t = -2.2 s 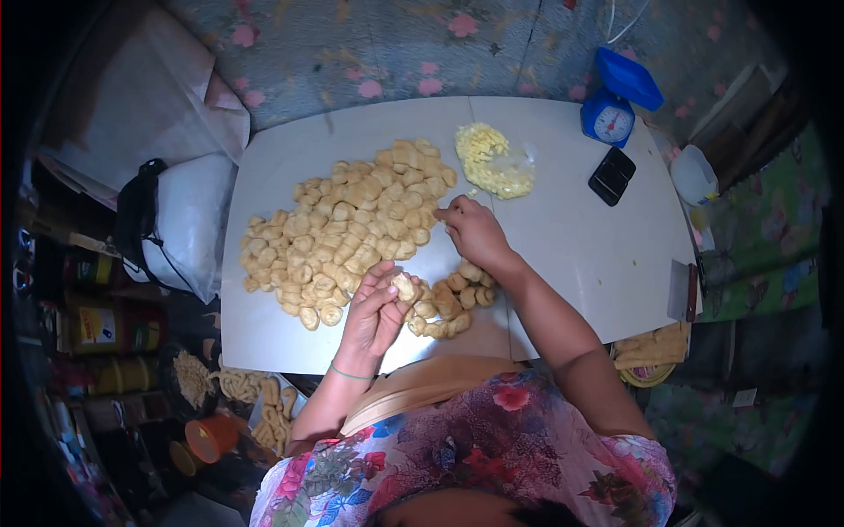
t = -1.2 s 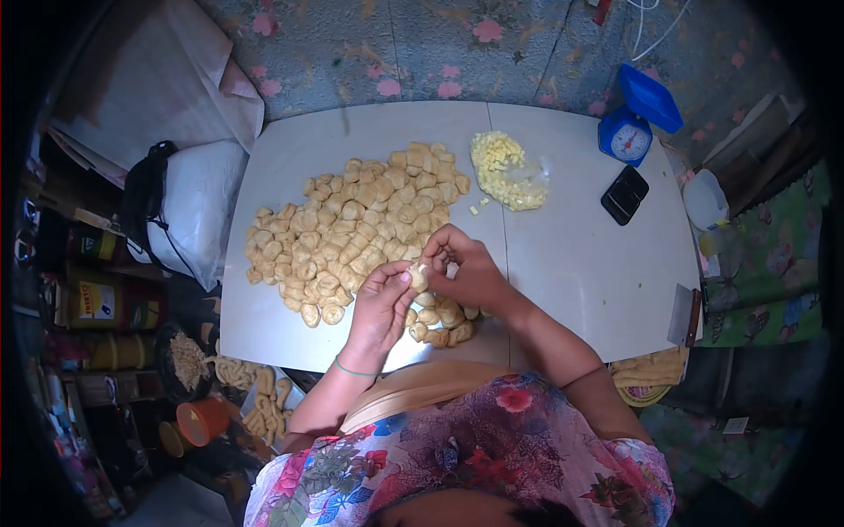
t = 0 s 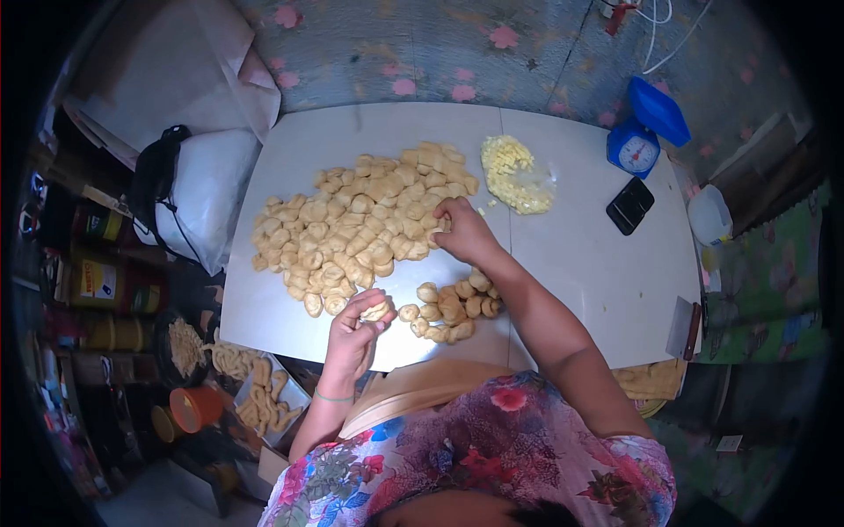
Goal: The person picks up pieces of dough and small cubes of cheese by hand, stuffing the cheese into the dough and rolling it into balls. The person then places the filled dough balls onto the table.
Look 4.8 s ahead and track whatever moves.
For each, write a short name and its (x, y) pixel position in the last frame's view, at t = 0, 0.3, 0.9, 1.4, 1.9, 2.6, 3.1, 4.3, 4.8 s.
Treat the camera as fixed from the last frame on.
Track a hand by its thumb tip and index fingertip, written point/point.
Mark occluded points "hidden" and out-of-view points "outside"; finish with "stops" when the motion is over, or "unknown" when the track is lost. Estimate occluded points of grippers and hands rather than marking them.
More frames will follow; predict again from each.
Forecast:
bunch of dough balls: (450, 308) (450, 308) (450, 308) (441, 327) (267, 347) (94, 446) (93, 384) (88, 432) hidden
small dough piece: (437, 235) (434, 235) (480, 269) hidden hidden hidden hidden hidden hidden
left hand: (377, 318)/(380, 298) (375, 309)/(381, 297) (381, 306)/(385, 298) (439, 362)/(445, 312) (316, 357)/(302, 308) (114, 431)/(99, 420) (134, 411)/(114, 377) (88, 413)/(73, 419) (197, 375)/(187, 370)
right hand: (441, 231)/(442, 220) (437, 236)/(438, 226) (501, 242)/(508, 233) (467, 353)/(457, 303) (336, 337)/(321, 293) (111, 419)/(105, 408) (121, 384)/(117, 355) (106, 449)/(78, 426) (210, 386)/(207, 374)

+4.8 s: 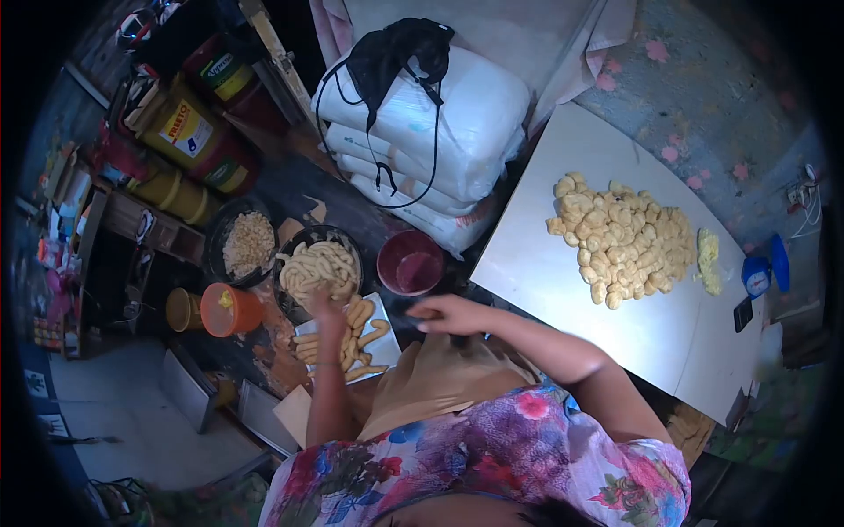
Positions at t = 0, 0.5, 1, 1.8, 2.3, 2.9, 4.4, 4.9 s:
small dough piece: hidden hidden hidden (663, 323) (664, 317) (666, 315) (694, 314) (691, 337)
small cheese cube: hidden hidden hidden hidden (697, 289) (683, 303) hidden hidden
left hand: (340, 298)/(325, 285) (518, 335)/(522, 324) (623, 331)/(622, 324) (667, 324)/(672, 314) (670, 313)/(671, 306) (670, 315)/(672, 305) (695, 305)/(703, 306) (692, 333)/(700, 324)
right hand: (422, 329)/(410, 311) (530, 337)/(523, 315) (661, 296)/(671, 279) (698, 286)/(700, 279) (697, 293)/(699, 287) (684, 307)/(686, 293) (700, 329)/(706, 313) (697, 343)/(702, 336)

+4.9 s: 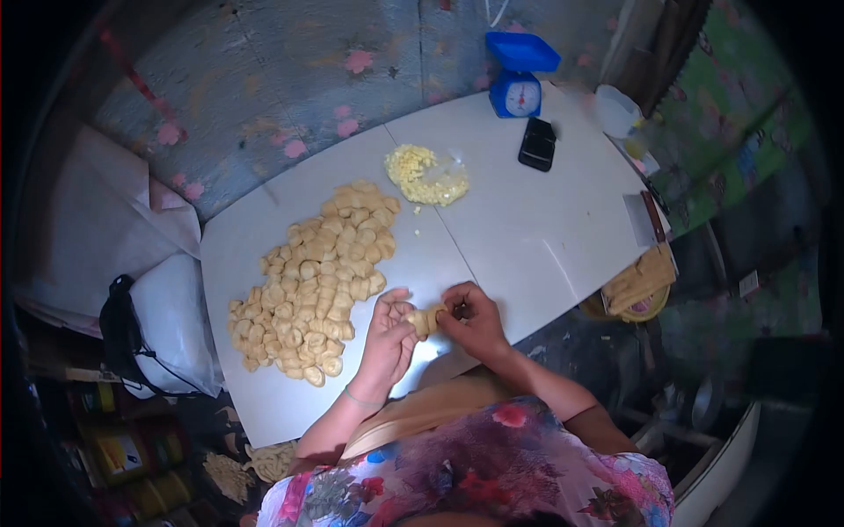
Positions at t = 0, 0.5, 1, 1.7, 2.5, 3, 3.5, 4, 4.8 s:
small dough piece: (423, 320) (422, 329) (380, 329) (382, 342) stops
small dough piece: hidden hidden hidden hidden (377, 281) (393, 287) (401, 295) (439, 264) (439, 264)
left hand: (411, 325)/(407, 310) (396, 338)/(402, 323) (368, 343)/(374, 332) (358, 304)/(370, 308) (347, 292)/(348, 288) (372, 306)/(375, 304) (371, 299)/(374, 299) (364, 290)/(380, 288) (372, 320)/(361, 263)
right hand: (439, 317)/(441, 300) (441, 336)/(436, 322) (437, 302)/(430, 298) (367, 312)/(365, 298) (371, 289)/(375, 277) (387, 285)/(385, 268) (383, 295)/(377, 278) (381, 300)/(375, 284) (389, 309)/(392, 292)

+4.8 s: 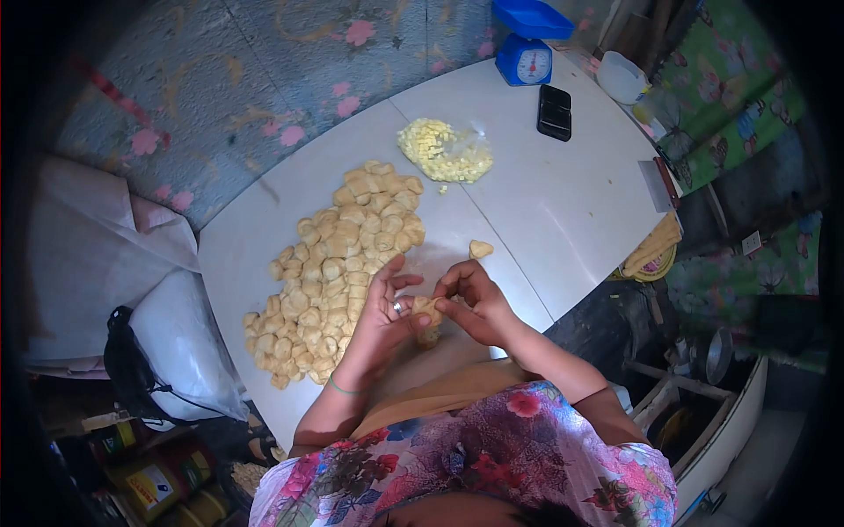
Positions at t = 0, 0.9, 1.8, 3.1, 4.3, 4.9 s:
small dough piece: (426, 311) (457, 289) stops
small dough piece: hidden (457, 225) (426, 266) stops
small dough piece: hidden (401, 287) (390, 277) (445, 308) stops
left hand: (429, 321)/(403, 259) (397, 302)/(392, 281) (375, 287)/(381, 273) (409, 320)/(408, 306) (344, 378)/(352, 376) (329, 363)/(321, 355)
right hand: (441, 305)/(443, 286) (458, 220)/(452, 205) (435, 207)/(427, 199) (435, 257)/(426, 248) (365, 363)/(363, 356) (375, 383)/(370, 373)

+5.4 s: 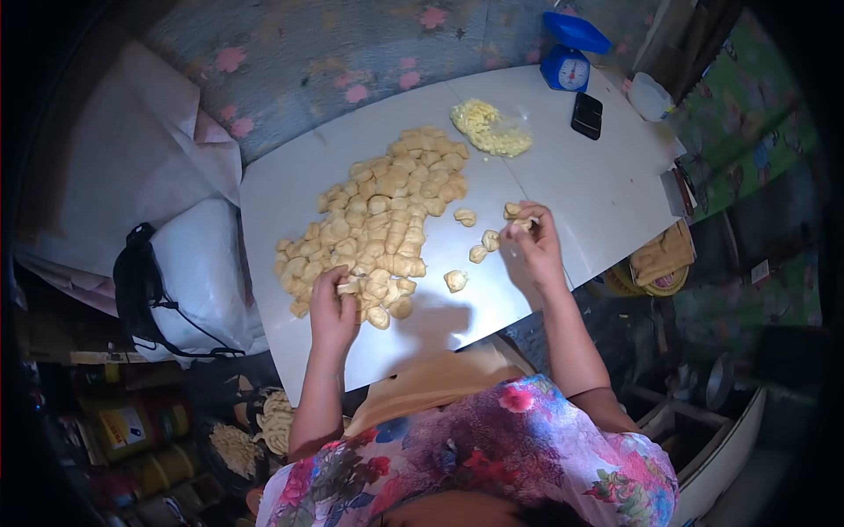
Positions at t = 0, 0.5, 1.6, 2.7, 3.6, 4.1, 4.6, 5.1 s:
small dough piece: (466, 217) (459, 223) (449, 234) (449, 234) (449, 234) hidden hidden hidden
small dough piece: (348, 286) (410, 290) (404, 306) (365, 296) (453, 274) hidden hidden hidden
bunch of dough balls: hidden hidden (476, 259) (476, 259) (466, 266) (461, 270) (457, 267) (422, 365)
left hand: (344, 294)/(348, 284) (416, 294)/(410, 274) (406, 309)/(415, 309) (353, 324)/(352, 319) (454, 287)/(442, 272) (468, 296)/(449, 274) (483, 290)/(437, 266) (347, 517)/(300, 515)
right hand: (512, 228)/(517, 219) (466, 264)/(460, 236) (418, 307)/(407, 297) (370, 298)/(356, 277) (453, 270)/(451, 258) (481, 285)/(448, 258) (457, 262)/(426, 255) outside/(399, 526)

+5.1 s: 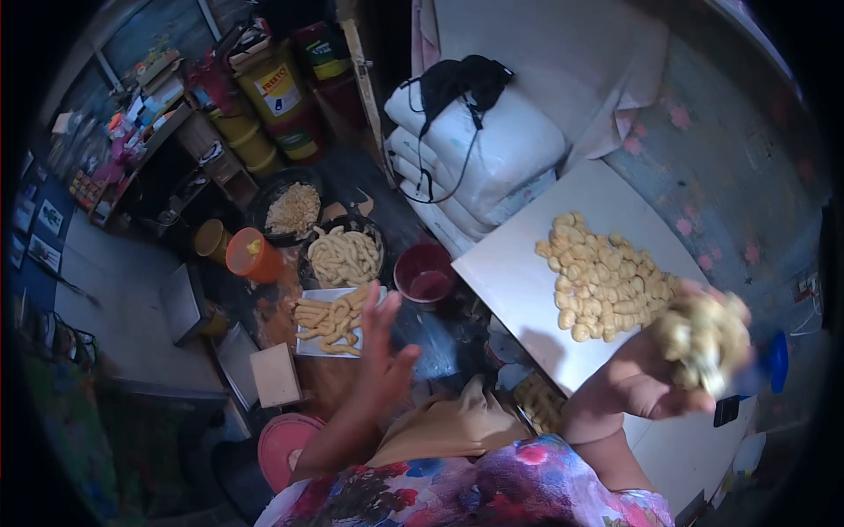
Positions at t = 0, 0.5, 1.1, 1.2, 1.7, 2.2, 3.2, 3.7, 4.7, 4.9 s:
clump of dough pieces: hidden hidden (571, 254) (571, 254) (568, 247) (574, 252) (635, 272) (651, 381) stops
small dough piece: hidden hidden hidden hidden hidden hidden hidden (623, 355) (679, 358) (676, 362)
left hand: (424, 351)/(397, 298) (290, 325)/(280, 301) (554, 277)/(547, 255) (559, 247)/(546, 228) (570, 219)/(563, 203) (557, 268)/(559, 235) (623, 290)/(631, 253) (625, 372)/(632, 353) (676, 353)/(681, 344) (676, 359)/(682, 352)
right hand: (711, 417)/(751, 339) (369, 288)/(370, 229) (583, 353)/(605, 325) (588, 352)/(609, 319) (582, 233)/(597, 219) (572, 274)/(592, 247) (630, 283)/(645, 266) (702, 356)/(706, 347) (680, 378)/(678, 374) (679, 372)/(678, 368)

